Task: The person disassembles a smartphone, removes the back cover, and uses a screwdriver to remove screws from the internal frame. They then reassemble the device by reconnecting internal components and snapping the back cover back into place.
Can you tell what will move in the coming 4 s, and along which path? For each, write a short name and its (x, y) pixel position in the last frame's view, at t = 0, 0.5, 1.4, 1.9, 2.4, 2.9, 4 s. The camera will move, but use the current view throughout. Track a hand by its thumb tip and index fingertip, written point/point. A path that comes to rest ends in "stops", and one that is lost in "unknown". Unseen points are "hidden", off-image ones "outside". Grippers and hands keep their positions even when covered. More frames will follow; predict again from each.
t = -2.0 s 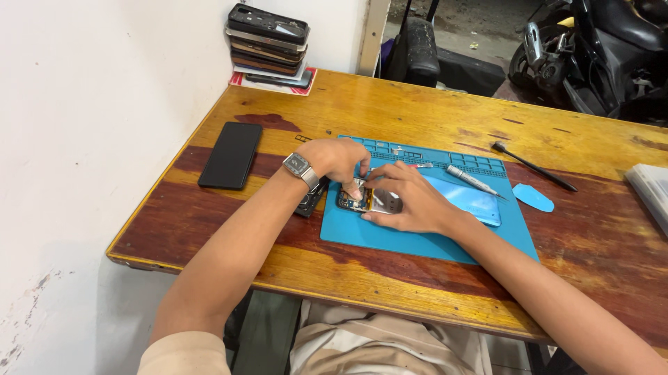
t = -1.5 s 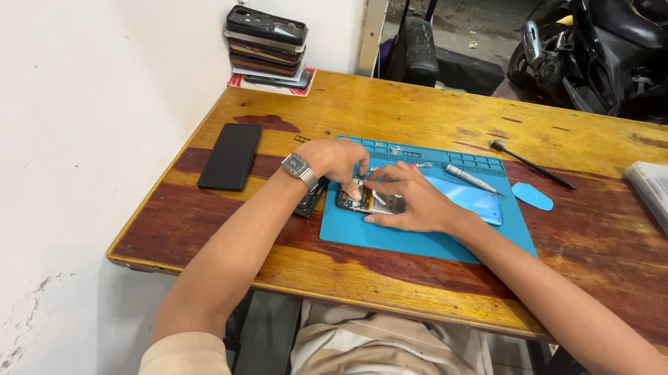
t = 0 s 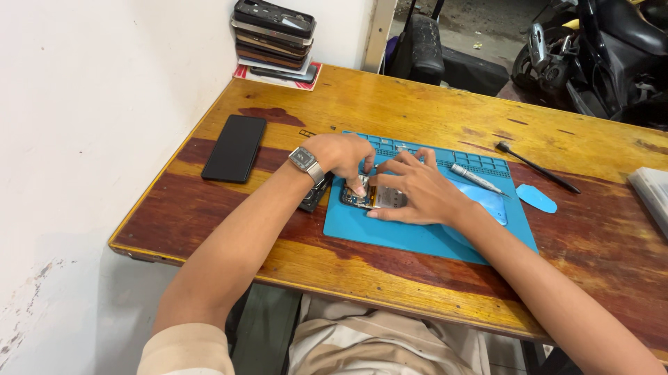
left hand: (357, 198)/(363, 170) (358, 197)/(364, 170) (368, 181)/(363, 168) stops

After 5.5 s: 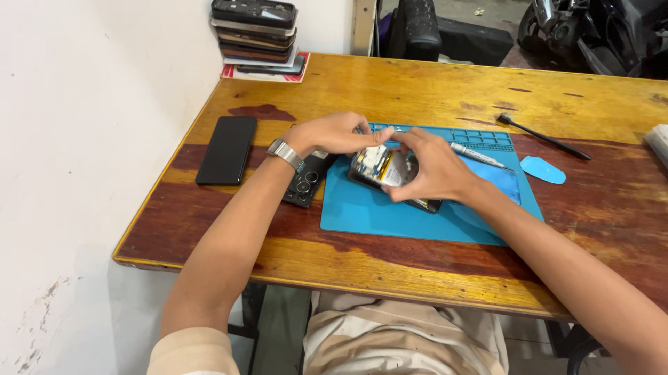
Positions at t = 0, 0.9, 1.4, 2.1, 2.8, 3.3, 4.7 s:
smartphone body with battery and black screen: (395, 175) (409, 144) (412, 138) (416, 141) stops
left hand: (387, 143)/(363, 140) (395, 110)/(393, 95) (407, 121)/(411, 91) (423, 129)/(426, 96) (426, 131)/(427, 99) stops
right hand: (391, 192)/(391, 139) (392, 157)/(412, 112) (418, 135)/(424, 114) (433, 129)/(430, 122) (436, 132)/(431, 120) (437, 132)/(432, 121) (436, 133)/(433, 126)

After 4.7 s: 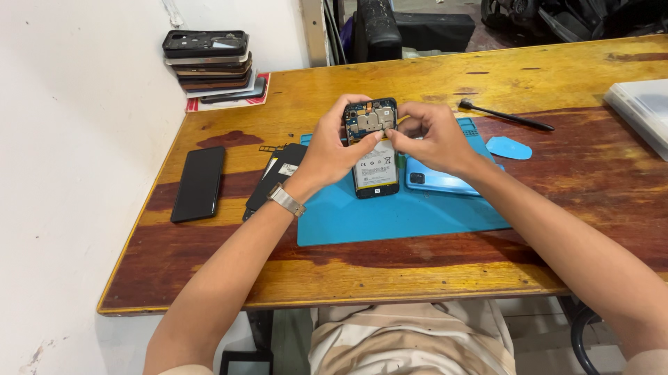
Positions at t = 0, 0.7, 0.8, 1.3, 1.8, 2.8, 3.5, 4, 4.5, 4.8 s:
smartphone body with battery and black screen: (372, 148) (373, 148) (374, 147) (364, 148) (355, 158) (370, 169) (368, 168) (370, 131) (364, 130) (364, 130)
blue phone back cover: (448, 178) (448, 178) (448, 178) (448, 178) (465, 162) (374, 159) (375, 163) (373, 140) (365, 144) (366, 145)
left hand: (381, 138)/(373, 107) (372, 138)/(379, 103) (373, 139)/(379, 105) (360, 130)/(358, 105) (317, 103)/(337, 120) (338, 100)/(361, 109) (344, 116)/(361, 121) (339, 100)/(346, 103) (344, 110)/(340, 114) (341, 112)/(339, 115)
right hand: (390, 135)/(386, 129) (385, 134)/(387, 130) (384, 134)/(389, 131) (420, 189)/(423, 143) (423, 155)/(426, 142) (358, 155)/(367, 109) (356, 160)/(366, 110) (366, 147)/(385, 122) (361, 158)/(382, 134) (358, 158)/(382, 130)

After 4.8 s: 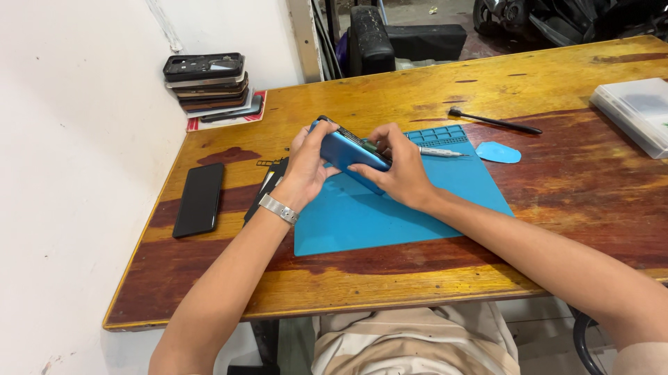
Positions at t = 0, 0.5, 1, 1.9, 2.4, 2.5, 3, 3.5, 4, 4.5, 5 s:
smartphone body with battery and black screen: (355, 141) (359, 138) (356, 139) (354, 146) (356, 142) (355, 142) (356, 143) (351, 138) (355, 127) (362, 127) (351, 118)
blue phone back cover: (350, 156) (351, 158) (350, 155) (352, 147) (356, 142) (354, 142) (353, 143) (348, 139) (356, 127) (361, 128) (348, 124)
left hand: (331, 125)/(330, 128) (333, 124)/(331, 129) (333, 119)/(331, 126) (322, 118)/(329, 125) (315, 116)/(318, 106) (314, 117)/(317, 107) (312, 115)/(325, 120) (313, 108)/(330, 121) (309, 102)/(326, 101) (315, 107)/(334, 108) (341, 130)/(335, 118)
right hand: (350, 168)/(372, 140) (359, 164)/(365, 149) (357, 164)/(363, 149) (364, 149)/(383, 152) (370, 186)/(365, 140) (370, 167)/(355, 139) (371, 162)/(361, 136) (376, 149)/(356, 134) (399, 101)/(388, 110) (410, 98)/(405, 116) (393, 119)/(389, 108)

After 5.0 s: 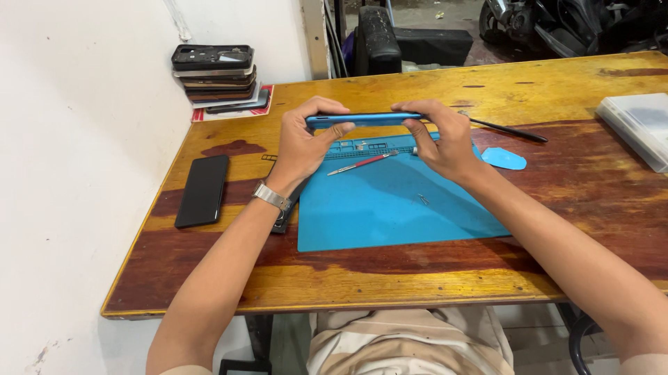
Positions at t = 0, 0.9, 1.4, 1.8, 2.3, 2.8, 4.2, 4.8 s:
smartphone body with battery and black screen: (364, 117) (374, 133) (367, 111) (383, 148) (379, 154) (369, 144) (373, 146) (368, 192)
blue phone back cover: (364, 122) (372, 143) (367, 116) (383, 152) (376, 158) (367, 150) (378, 153) (371, 208)
left hand: (354, 128)/(348, 116) (373, 146)/(369, 138) (351, 121)/(344, 111) (381, 154)/(381, 134) (374, 149)/(374, 138) (365, 131)/(362, 118) (357, 157)/(369, 136) (361, 215)/(364, 174)
right hand: (405, 120)/(403, 108) (385, 146)/(385, 130) (406, 119)/(402, 105) (383, 151)/(386, 139) (379, 157)/(380, 146) (378, 151)/(389, 156) (399, 158)/(383, 139) (433, 200)/(419, 147)

